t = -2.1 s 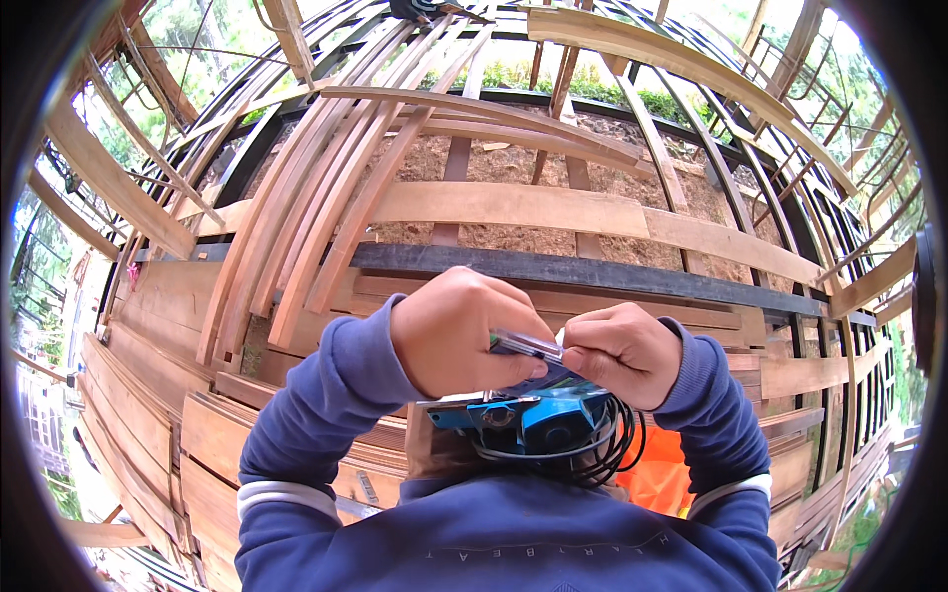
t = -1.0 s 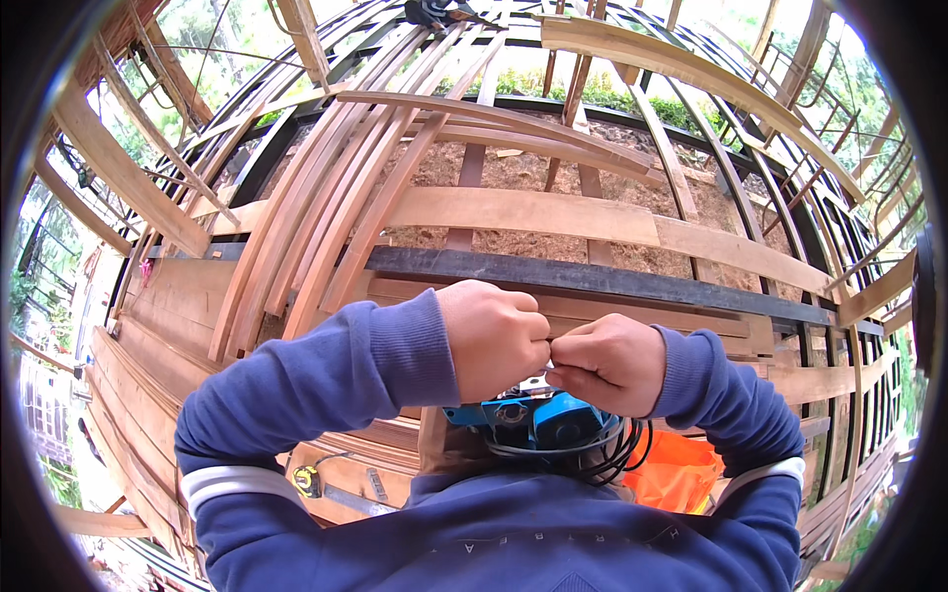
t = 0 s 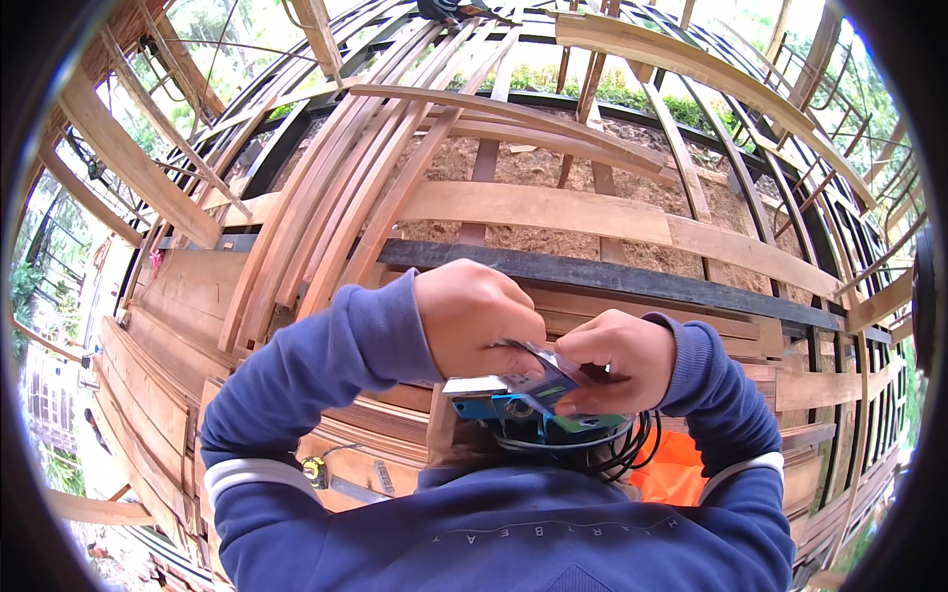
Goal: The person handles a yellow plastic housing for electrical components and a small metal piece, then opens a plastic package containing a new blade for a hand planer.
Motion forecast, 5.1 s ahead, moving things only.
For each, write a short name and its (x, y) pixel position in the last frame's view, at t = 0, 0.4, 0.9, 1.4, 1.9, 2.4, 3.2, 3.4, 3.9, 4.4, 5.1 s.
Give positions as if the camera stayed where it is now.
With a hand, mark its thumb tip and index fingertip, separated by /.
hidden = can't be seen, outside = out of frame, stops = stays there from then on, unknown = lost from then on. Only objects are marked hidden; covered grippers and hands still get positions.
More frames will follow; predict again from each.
green and clear plastic blade package: (545, 385) (538, 391) (559, 421) (553, 488) (571, 511) (410, 315) (400, 505) (402, 499) (399, 491) (367, 430) (488, 434)
small slotted metal planer blade: (384, 477) (384, 477) (384, 477) (384, 477) (384, 477) (384, 477) (384, 477) (383, 469) (380, 428) (378, 346) (589, 368)
left hand: (528, 368)/(527, 348) (554, 314)/(537, 321) (568, 290)/(560, 318) (526, 464)/(530, 433) (537, 502)/(524, 482) (344, 353)/(350, 337) (375, 478)/(375, 486) (387, 473)/(377, 486) (384, 469)/(374, 475) (354, 345)/(369, 349) (567, 356)/(598, 342)
right hand: (566, 394)/(566, 380) (560, 390)/(568, 375) (589, 432)/(575, 410) (621, 475)/(621, 465) (618, 468)/(611, 456) (690, 343)/(687, 306) (704, 370)/(702, 360) (696, 373)/(694, 365) (670, 377)/(667, 369) (691, 331)/(679, 328) (605, 373)/(596, 360)

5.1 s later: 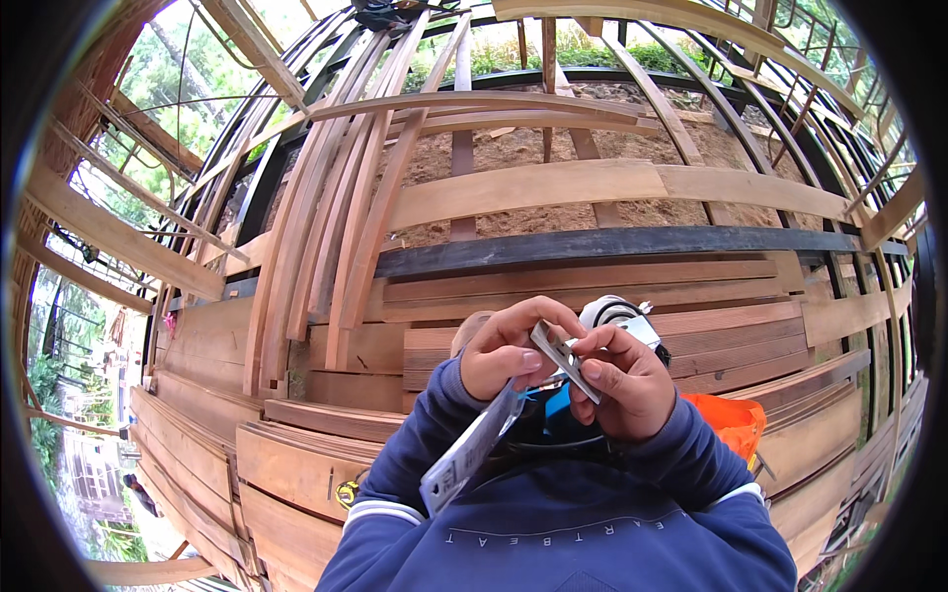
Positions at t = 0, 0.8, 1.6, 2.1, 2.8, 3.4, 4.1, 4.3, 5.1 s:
green and clear plastic blade package: (471, 448) (492, 456) (563, 355) (593, 392) (609, 395) (611, 401) (623, 390) (620, 381) (615, 354)
small slotted metal planer blade: (566, 363) (564, 368) (663, 345) (649, 389) (614, 370) (624, 386) (709, 340) hidden hidden
left hand: (540, 354)/(576, 330) (552, 358)/(555, 348) (504, 281)/(534, 308) (572, 340)/(562, 342) (595, 343)/(581, 358) (597, 347)/(580, 362) (589, 341)/(574, 353) (592, 332)/(575, 332) (618, 391)/(584, 286)
right hand: (590, 363)/(579, 349) (585, 366)/(566, 357) (683, 354)/(664, 314) (657, 397)/(659, 361) (636, 380)/(629, 352) (646, 408)/(638, 379) (713, 375)/(704, 360) (660, 377)/(648, 367) (628, 372)/(619, 363)

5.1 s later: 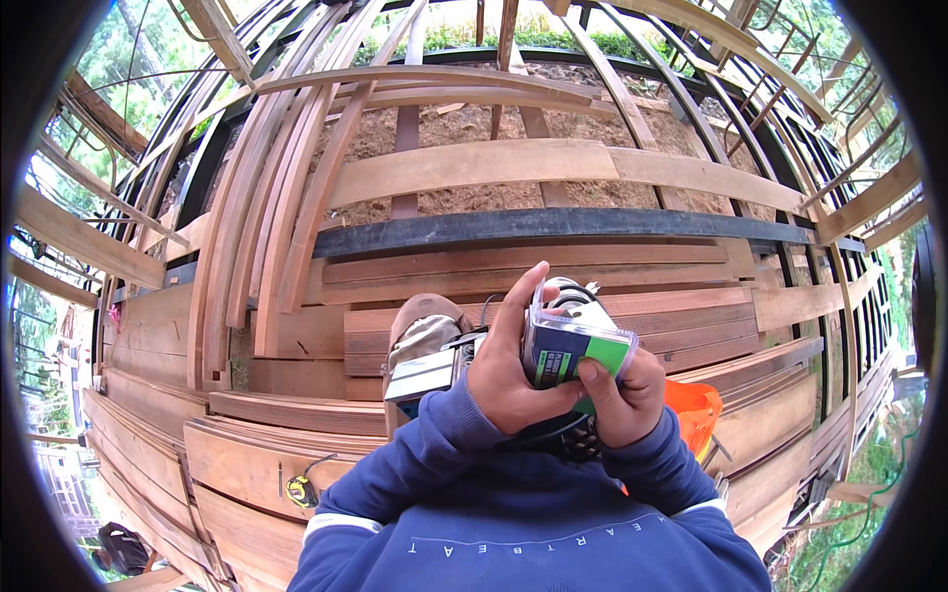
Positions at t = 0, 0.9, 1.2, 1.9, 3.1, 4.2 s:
green and clear plastic blade package: (572, 345) (558, 334) (567, 379) (571, 382) (561, 359) (484, 372)
small slotted metal planer blade: hidden (665, 314) (604, 359) (593, 376) (669, 327) hidden
left hand: (575, 384)/(537, 270) (535, 349)/(521, 253) (548, 371)/(551, 300) (554, 389)/(560, 320) (520, 372)/(519, 292) (502, 399)/(482, 354)
right hand: (586, 365)/(576, 355) (660, 346)/(656, 321) (644, 372)/(630, 344) (634, 393)/(610, 369) (675, 346)/(694, 298) (593, 341)/(571, 302)

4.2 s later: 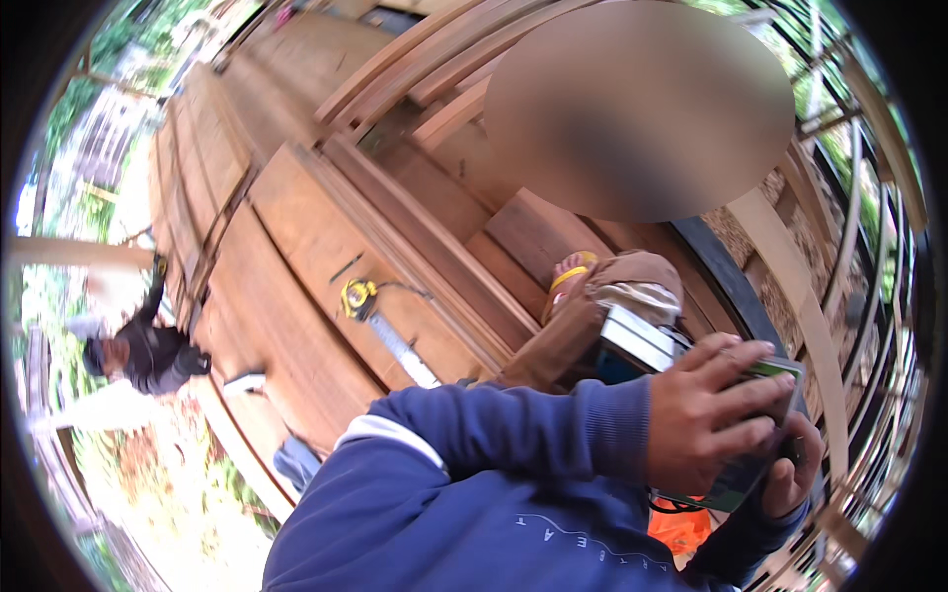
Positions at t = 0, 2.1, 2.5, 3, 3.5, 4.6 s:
green and clear plastic blade package: (748, 429) (745, 397) (748, 388) (747, 389) (756, 386) (741, 439)
small slotted metal planer blade: hidden (790, 417) (792, 409) (794, 414) (801, 413) (785, 437)
steel try square with teal handle: (403, 352) (230, 330) (226, 357) (244, 365) hidden hidden
left hand: (729, 455)/(771, 424) (253, 314)/(244, 313) (269, 290)/(262, 288) (281, 270)/(277, 270) (280, 244)/(277, 242) (738, 434)/(731, 428)
right hand: (787, 471)/(786, 422) (774, 406)/(757, 383) (779, 395)/(763, 370) (780, 397)/(768, 375) (790, 397)/(784, 367) (775, 473)/(805, 439)

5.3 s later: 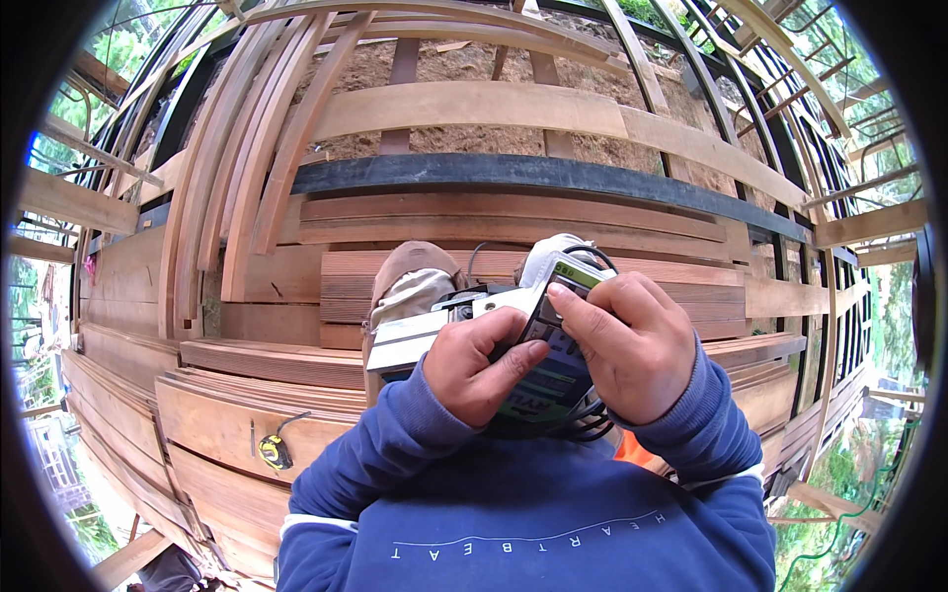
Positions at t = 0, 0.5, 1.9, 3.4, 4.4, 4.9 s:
green and clear plastic blade package: (552, 351) (554, 355) (560, 354) (580, 280) (588, 325) (595, 303)
small slotted metal planer blade: (567, 317) (572, 326) (601, 341) (671, 330) (644, 334) (648, 322)
left hand: (541, 350)/(534, 347) (541, 357)/(534, 352) (527, 362)/(524, 356) (573, 326)/(536, 244) (544, 341)/(550, 290) (540, 310)/(551, 269)
right hand: (591, 335)/(564, 289) (605, 356)/(580, 312) (624, 375)/(602, 333) (606, 322)/(600, 292) (591, 348)/(575, 296) (585, 329)/(578, 292)

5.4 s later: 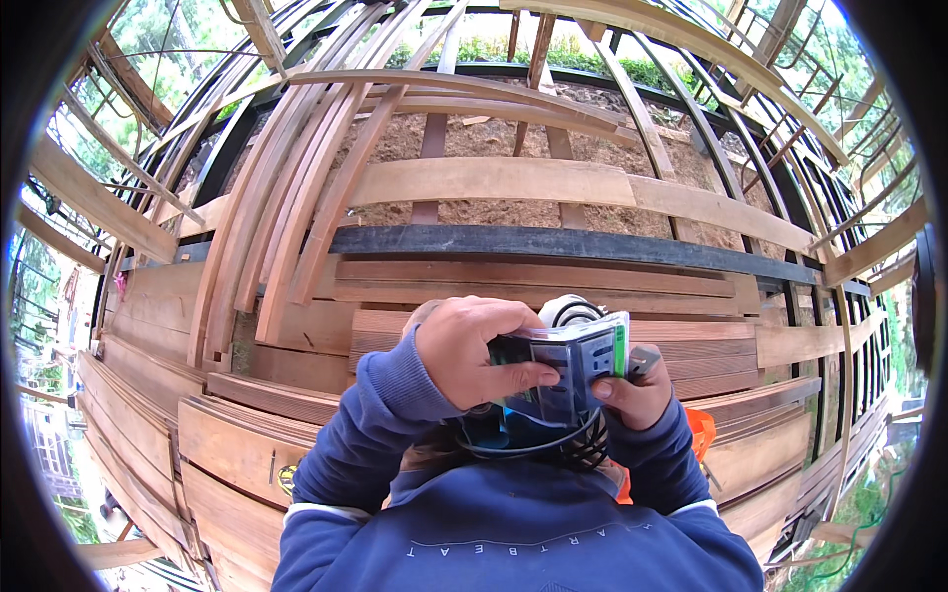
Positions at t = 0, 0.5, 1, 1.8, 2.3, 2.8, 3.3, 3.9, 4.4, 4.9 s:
green and clear plastic blade package: (566, 367) (552, 411) (544, 418) (543, 421) (543, 420) (542, 423) (543, 422) (541, 408) stops
small slotted metal planer blade: (641, 363) (615, 363) (562, 372) (562, 375) (571, 378) (578, 381) (592, 391) (593, 374) (582, 375) (580, 380)
left hand: (548, 379)/(540, 330) (555, 410)/(541, 379) (557, 413)/(557, 379) (552, 414)/(560, 381) (555, 417)/(536, 390) (551, 420)/(536, 392) (549, 420)/(539, 394) (548, 402)/(535, 379) (548, 402)/(532, 381) (544, 406)/(528, 387)
right hand: (592, 385)/(578, 358) (625, 371)/(609, 343) (592, 378)/(563, 358) (591, 383)/(561, 361) (604, 390)/(573, 368) (606, 398)/(585, 373) (607, 411)/(594, 377) (604, 387)/(605, 355) (585, 392)/(590, 358) (585, 397)/(586, 365)

